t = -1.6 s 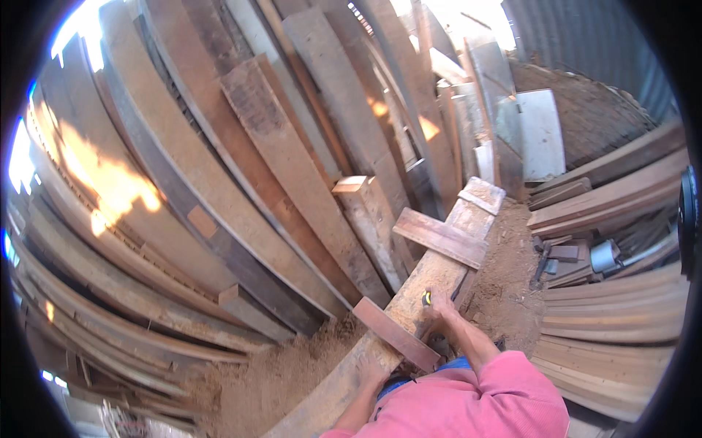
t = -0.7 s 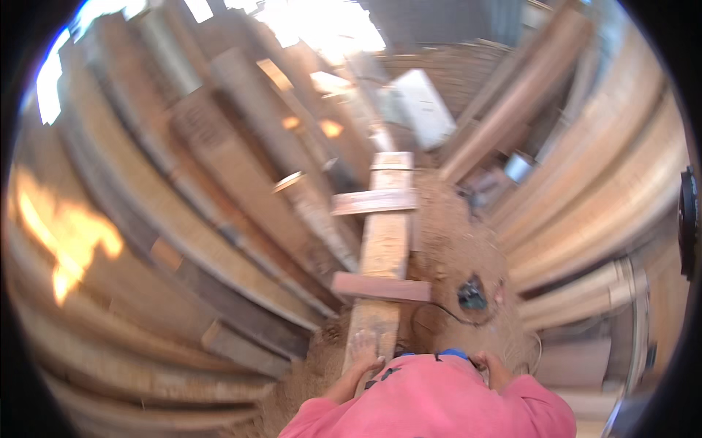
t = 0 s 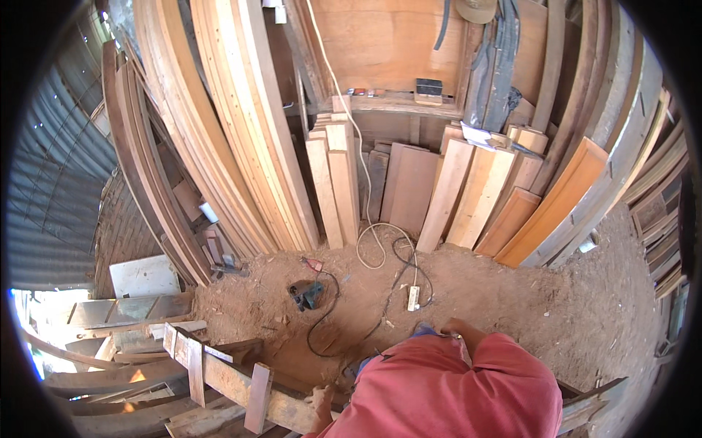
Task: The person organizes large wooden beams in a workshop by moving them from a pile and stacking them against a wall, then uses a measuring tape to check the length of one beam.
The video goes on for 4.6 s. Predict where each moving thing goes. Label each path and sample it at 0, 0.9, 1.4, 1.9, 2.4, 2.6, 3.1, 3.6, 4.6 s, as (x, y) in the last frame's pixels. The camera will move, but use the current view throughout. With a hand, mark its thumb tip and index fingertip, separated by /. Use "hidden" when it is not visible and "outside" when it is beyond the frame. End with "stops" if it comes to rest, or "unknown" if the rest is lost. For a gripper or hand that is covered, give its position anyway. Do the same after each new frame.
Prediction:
yellow tape measure: hidden hidden hidden (556, 220) (591, 80) (585, 82) (580, 91) stops
left hand: (334, 385)/(324, 384) (390, 327)/(386, 326) (395, 296)/(393, 300) (464, 271)/(456, 271) (445, 271)/(440, 272) (438, 253)/(435, 258) (441, 147)/(428, 141) (453, 151)/(447, 150) (452, 148)/(450, 147)
right hand: (439, 332)/(444, 330) (471, 344)/(470, 344) (475, 354)/(474, 348) (560, 219)/(555, 212) (585, 78)/(597, 70) (579, 78)/(596, 74) (568, 83)/(585, 82) stops

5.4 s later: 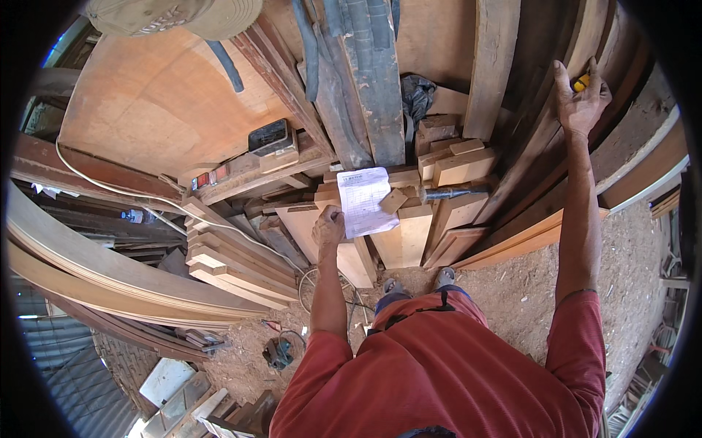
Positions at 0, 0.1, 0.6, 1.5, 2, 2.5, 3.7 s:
left hand: (341, 215)/(338, 213) (341, 215)/(338, 213) (341, 214)/(338, 212) (341, 215)/(338, 213) (341, 215)/(338, 212) (341, 215)/(334, 209) (432, 348)/(416, 343)
right hand: (553, 65)/(590, 61) (552, 64)/(590, 61) (553, 65)/(589, 60) (554, 64)/(590, 61) (553, 64)/(590, 61) (554, 65)/(589, 60) (477, 296)/(472, 288)

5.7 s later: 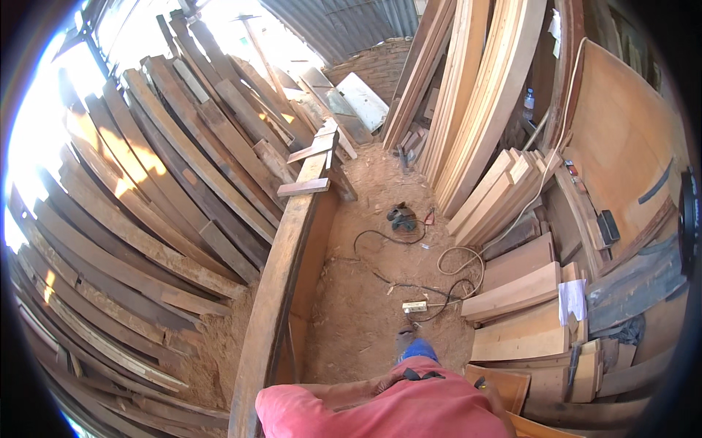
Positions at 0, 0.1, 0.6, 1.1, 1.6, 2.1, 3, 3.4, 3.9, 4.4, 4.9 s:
yellow tape measure: hidden hidden hidden hidden (424, 285) (378, 255) (334, 171) (336, 159) (335, 158) (332, 152) (309, 146)
left hand: (399, 380)/(397, 371) (395, 376)/(393, 368) (364, 346)/(364, 342) (355, 340)/(355, 338) (356, 344)/(356, 343) (324, 298)/(327, 299) (294, 232)/(298, 239) (305, 210)/(311, 221) (308, 201)/(308, 209) stops
right hand: (470, 386)/(473, 385) (466, 379)/(470, 378) (445, 352)/(451, 350) (430, 321)/(434, 318) (423, 293)/(425, 288) (382, 262)/(383, 256) (336, 176)/(340, 174) (335, 165)/(347, 165) (338, 163)/(338, 166) (334, 156)/(344, 152) (308, 156)/(312, 149)

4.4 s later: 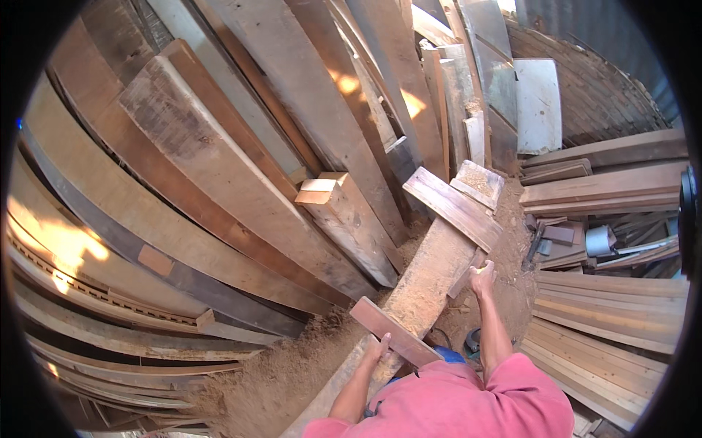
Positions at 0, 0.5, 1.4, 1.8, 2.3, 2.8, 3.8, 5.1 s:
yellow tape measure: (474, 280) (446, 271) stops
short pale pinkish board: (453, 209) (442, 200) stops
long grey-brown wooden beam: (336, 74) (336, 74) (324, 72) (352, 71) (355, 68) (374, 79) (157, 348) (285, 434)
left hand: (388, 334)/(383, 331) (391, 331)/(387, 329) (393, 336)/(387, 335) (394, 334)/(388, 333) (389, 329)/(377, 333) (401, 177)/(365, 153) (315, 311)/(294, 289) outside
right hand: (471, 266)/(488, 261) (429, 253)/(443, 229) (326, 88)/(354, 37) (351, 87)/(384, 39) (358, 115)/(400, 56) (382, 156)/(431, 88) (229, 400)/(209, 284) (308, 395)/(292, 371)

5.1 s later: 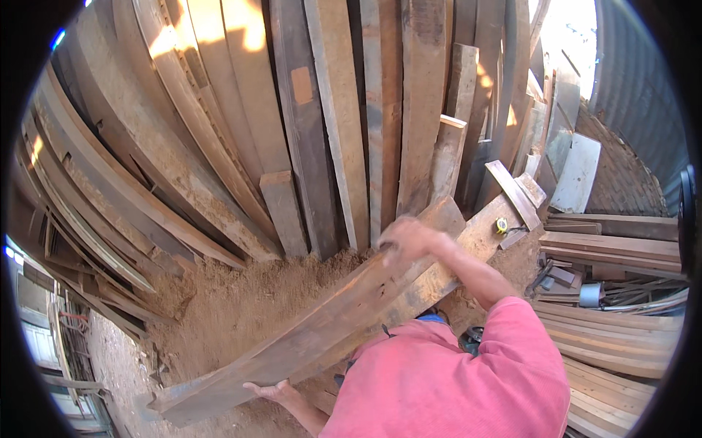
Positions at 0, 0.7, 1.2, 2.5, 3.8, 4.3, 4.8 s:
long grey-brown wooden beam: (318, 326) (326, 333) (333, 334) (313, 350) (246, 377) (241, 378) (234, 378)
left hand: (242, 384)/(246, 367) (255, 375)/(260, 374) (261, 377)/(265, 377) (338, 349)/(345, 346) (326, 367)/(327, 372) (325, 367)/(331, 368) (331, 370)/(335, 368)
right hand: (392, 266)/(381, 238) (438, 232)/(434, 236) (440, 278)/(435, 282) (427, 253)/(421, 249) (359, 337)/(340, 317) (357, 333)/(344, 315) (348, 331)/(335, 315)

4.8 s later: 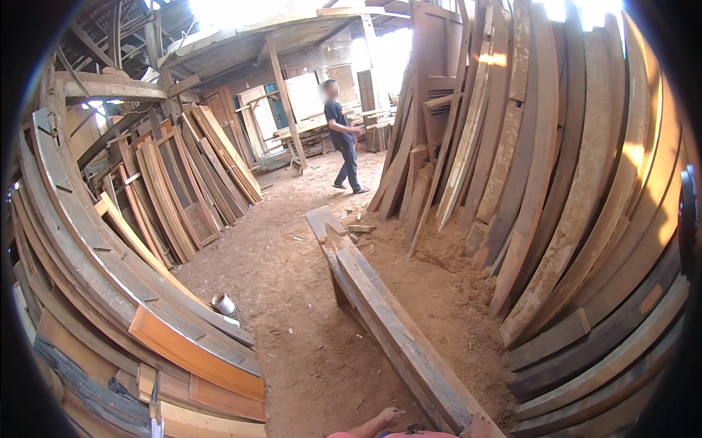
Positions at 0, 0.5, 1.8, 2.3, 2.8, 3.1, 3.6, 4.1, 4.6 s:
long grey-brown wooden beam: (397, 326) (397, 331) (411, 355) (405, 356) (415, 356) (416, 362) (434, 378) (453, 407) (439, 381)
left hand: (404, 412)/(404, 415) (404, 420)/(404, 421) (421, 386)/(417, 387) (427, 391)/(421, 393) (439, 385)/(429, 385) (437, 384)/(429, 385) (432, 380)/(426, 380) (424, 373)/(414, 373) (439, 382)/(430, 385)
right hand: (462, 426)/(476, 411) (464, 429)/(476, 414) (461, 424)/(471, 425) (465, 424)/(467, 429) (463, 434)/(478, 421) (458, 436)/(478, 423) outside outside outside

